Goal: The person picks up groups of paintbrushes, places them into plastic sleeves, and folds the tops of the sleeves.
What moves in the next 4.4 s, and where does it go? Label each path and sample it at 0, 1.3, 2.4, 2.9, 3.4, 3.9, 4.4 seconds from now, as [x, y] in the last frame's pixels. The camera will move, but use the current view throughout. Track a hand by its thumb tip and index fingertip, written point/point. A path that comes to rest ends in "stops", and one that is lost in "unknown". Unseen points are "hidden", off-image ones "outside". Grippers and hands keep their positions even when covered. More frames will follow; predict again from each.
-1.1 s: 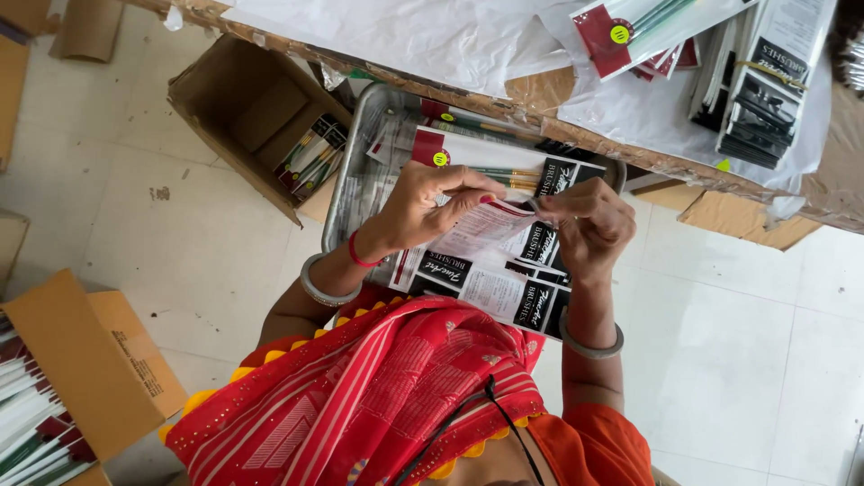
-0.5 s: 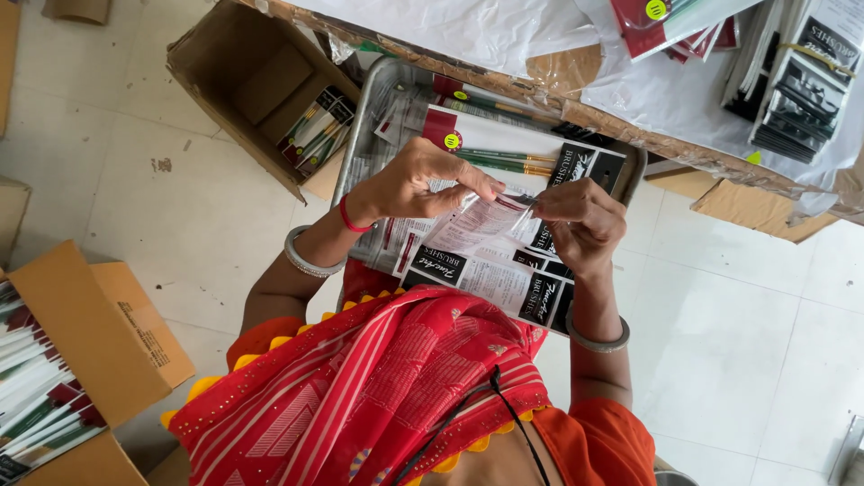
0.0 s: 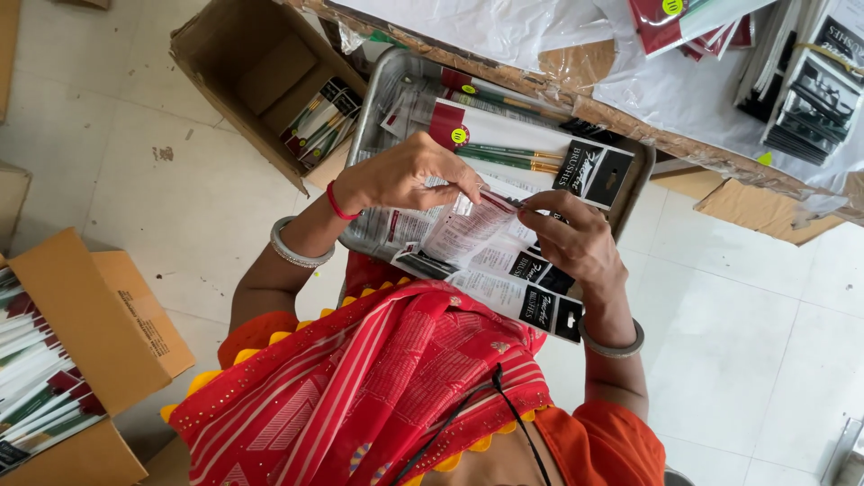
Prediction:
filled plastic paintbrush sleeve: [466, 232] outside stops
plastic sleeve with printed card: [832, 54] [832, 54] outside outside outside [740, 132] [446, 189]
left hand: [461, 197]/[474, 200] [462, 155]/[493, 139] [808, 62]/[781, 78] [853, 32]/[835, 40] unknown
right hand: [541, 219]/[524, 214] [809, 31]/[790, 0] [762, 159]/[817, 125] [841, 115]/outside [820, 93]/[840, 64] [619, 159]/[633, 135] [561, 103]/[540, 127]

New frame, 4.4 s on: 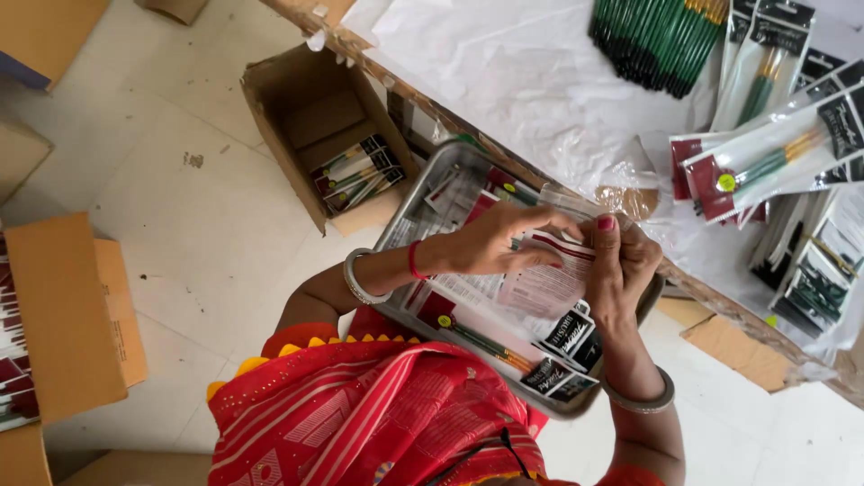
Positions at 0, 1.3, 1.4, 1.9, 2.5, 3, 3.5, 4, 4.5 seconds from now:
plastic sleeve with printed card: [551, 274] [513, 67] [517, 93] [593, 217] [636, 226] [665, 274] [606, 290] [596, 307] [585, 300]
bunch of green paintbrushes: hidden hidden outside [794, 211] [728, 168] [644, 271] hidden hidden hidden
left hand: [557, 268]/[586, 230] [510, 42]/[507, 42] [512, 61]/[506, 62] [580, 202]/[591, 186] [622, 206]/[635, 187] [634, 269]/[657, 228] [613, 252]/[630, 248] [600, 288]/[628, 275] [576, 278]/[577, 270]

